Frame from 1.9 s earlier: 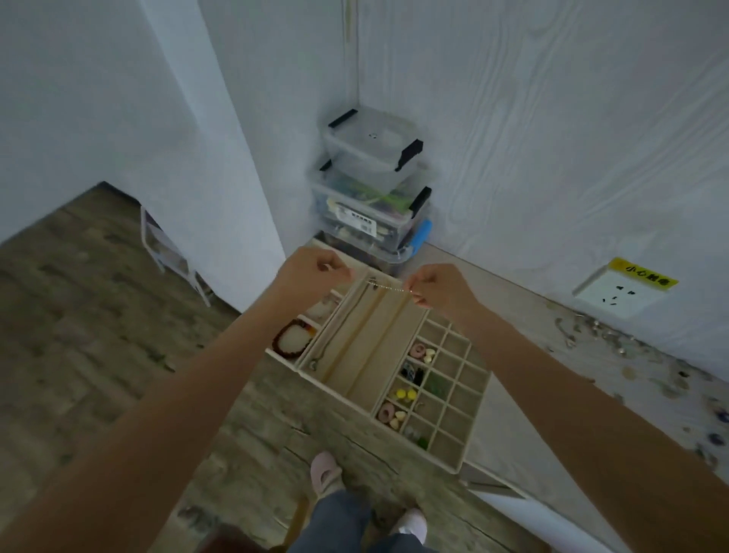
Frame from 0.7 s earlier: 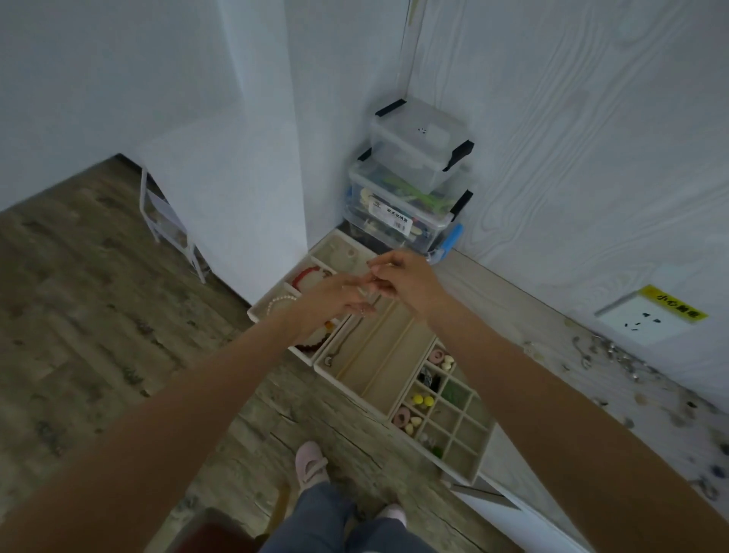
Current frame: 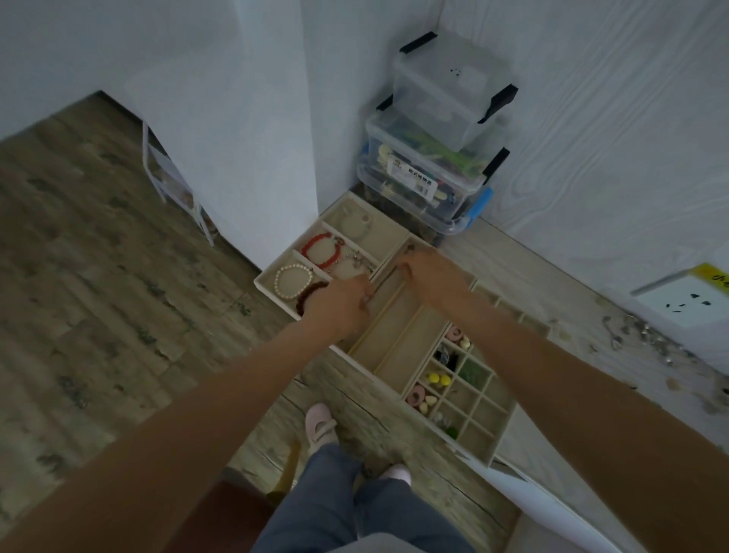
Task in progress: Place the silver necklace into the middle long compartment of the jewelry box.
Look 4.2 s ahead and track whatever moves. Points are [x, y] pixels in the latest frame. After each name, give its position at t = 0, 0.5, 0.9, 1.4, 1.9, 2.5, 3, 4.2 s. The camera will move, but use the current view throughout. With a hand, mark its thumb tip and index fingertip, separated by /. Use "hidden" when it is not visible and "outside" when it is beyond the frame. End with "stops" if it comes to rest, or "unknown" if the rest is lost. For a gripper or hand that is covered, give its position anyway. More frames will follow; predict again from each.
thin silver necklace: [384, 277] [392, 280] [394, 279] [396, 274] [387, 275] [375, 292] [372, 296] [371, 299]
left hand: [362, 306]/[370, 293] [355, 308]/[364, 296] [367, 299]/[368, 289] [372, 304]/[382, 281] [355, 310]/[368, 296] [329, 331]/[335, 317] [335, 335]/[350, 328] [344, 333]/[345, 324]
right hand: [405, 264]/[400, 270] [414, 266]/[411, 269] [423, 267]/[405, 256] [429, 263]/[411, 243] [427, 266]/[406, 246] [404, 296]/[390, 286] [405, 296]/[393, 290] [402, 296]/[391, 285]

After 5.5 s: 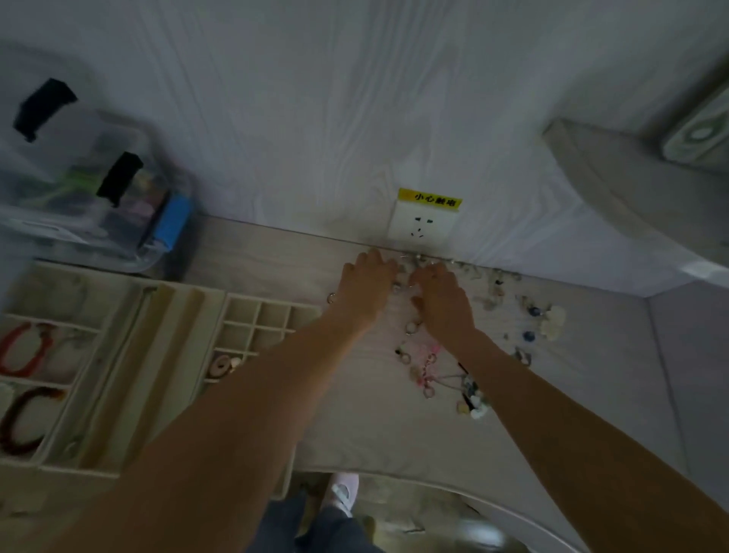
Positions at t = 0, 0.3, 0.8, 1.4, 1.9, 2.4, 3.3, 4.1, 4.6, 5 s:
silver bangle bracelet: [399, 285] [397, 285] [357, 258] [98, 332] [42, 313] [78, 293] [84, 301] [87, 304] [81, 305] [94, 304]
left hand: [376, 277]/[387, 266] [380, 272]/[383, 271] [341, 232]/[342, 235] [82, 310]/[93, 322] [5, 322]/[16, 325] [56, 297]/[67, 314] [51, 342]/[57, 312] [67, 362]/[69, 303] [69, 342]/[67, 292] [165, 281]/[174, 266]
right hand: [420, 292]/[414, 276] [420, 281]/[416, 279] [372, 251]/[369, 253] [92, 316]/[101, 299] [37, 289]/[33, 286] [90, 292]/[86, 278] [86, 318]/[107, 307] [65, 342]/[91, 298] [54, 337]/[78, 293] [214, 307]/[225, 275]

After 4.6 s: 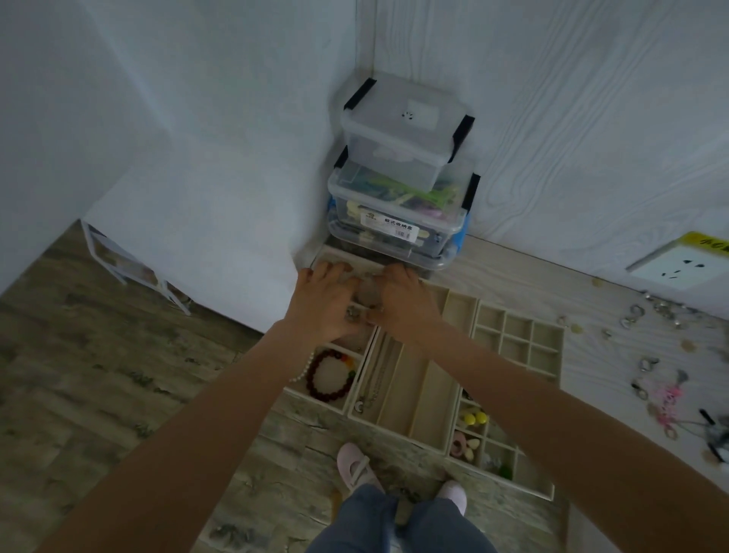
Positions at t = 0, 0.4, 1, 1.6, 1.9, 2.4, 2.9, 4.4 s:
silver chain necklace: [693, 425] [693, 425] [689, 424] outside outside outside outside [417, 329]
left hand: [369, 318]/[362, 277] [489, 284]/[487, 272] [675, 419]/[687, 392] outside outside outside [714, 301]/outside [382, 366]/[387, 371]
right hand: [360, 312]/[368, 278] [502, 312]/[502, 285] [715, 433]/[700, 410] outside outside outside outside [452, 295]/[444, 302]

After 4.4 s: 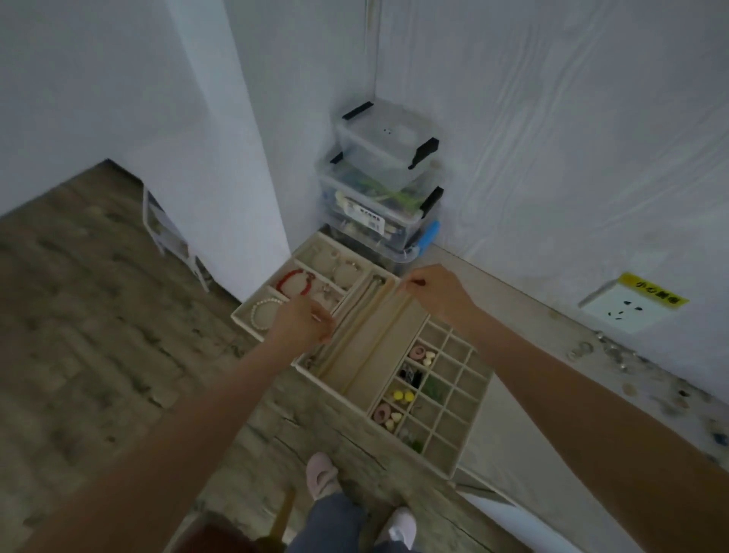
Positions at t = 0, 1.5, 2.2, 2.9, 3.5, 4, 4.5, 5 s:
silver chain necklace: [367, 302] [378, 315] [389, 293] [394, 296] [396, 288] [397, 285] [389, 293] [386, 299]
left hand: [330, 324]/[331, 328] [346, 344]/[354, 338] [379, 305]/[381, 296] [378, 308]/[382, 298] [388, 301]/[391, 291] [385, 300]/[384, 282] [372, 302]/[380, 294] [369, 301]/[384, 291]
right hand: [403, 281]/[398, 289] [400, 288]/[390, 287] [400, 285]/[392, 283] [416, 277]/[409, 273] [403, 275]/[400, 269] [406, 275]/[399, 270] [404, 279]/[397, 278] [399, 286]/[390, 283]

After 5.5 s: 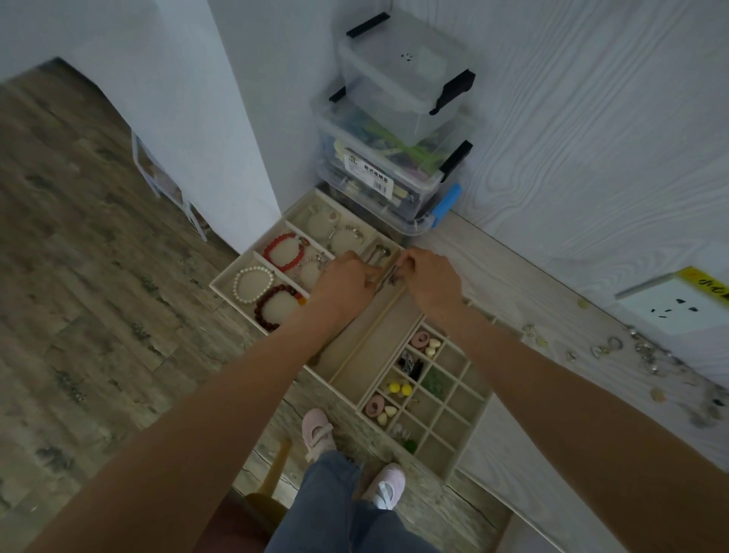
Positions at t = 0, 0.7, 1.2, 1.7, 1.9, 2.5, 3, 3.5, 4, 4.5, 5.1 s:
silver chain necklace: [391, 275] [396, 277] [360, 311] stops
dark silver chain necklace: hidden hidden outside [710, 507] [702, 504] outside outside [482, 292] [364, 281] [356, 292] [358, 313]
left hand: [367, 276]/[382, 264] [384, 278]/[395, 262] [550, 374]/[568, 355] [640, 492]/[664, 474] [645, 491]/[664, 470] outside [636, 364]/[629, 370] [399, 273]/[418, 280] [320, 282]/[326, 285] [325, 319]/[333, 319] [310, 368]/[329, 367]
right hand: [407, 257]/[399, 266] [422, 260]/[414, 258] [578, 393]/[594, 355] [694, 497]/[688, 477] [706, 498]/[684, 485] outside [684, 390]/[678, 402] [499, 270]/[503, 302] [408, 260]/[405, 271] [387, 258]/[383, 260] [386, 281]/[380, 284]

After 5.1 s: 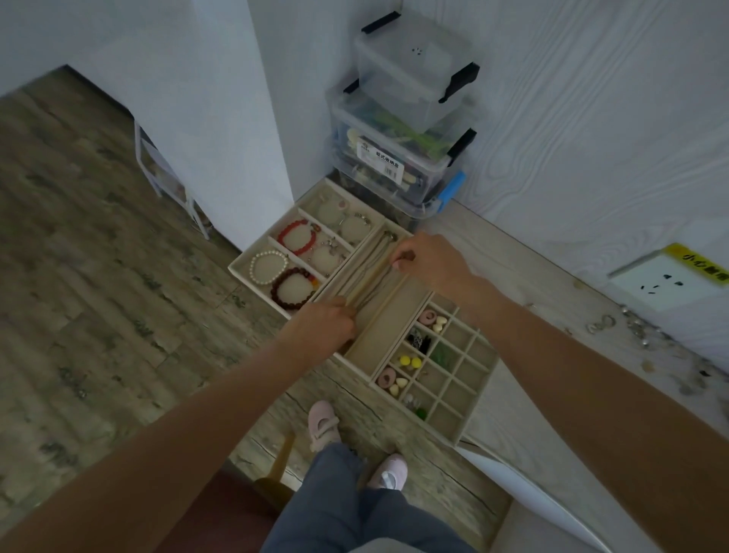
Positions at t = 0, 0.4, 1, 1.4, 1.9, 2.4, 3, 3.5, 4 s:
dark silver chain necklace: [374, 286] [375, 287] [367, 289] [367, 278] [384, 274] stops
left hand: [325, 344]/[343, 343] [355, 327]/[361, 319] [355, 321]/[354, 322] [353, 320]/[348, 327] [354, 318]/[348, 323] [356, 322]/[349, 323] [356, 322]/[350, 323] [357, 314]/[347, 324] [356, 313]/[347, 324]
right hand: [396, 261]/[390, 265] [397, 265]/[391, 265] [395, 268]/[385, 271] [380, 255]/[370, 251] [412, 242]/[407, 247] [397, 243]/[396, 241] [409, 246]/[404, 247] [418, 253]/[407, 251] [419, 246]/[415, 246]

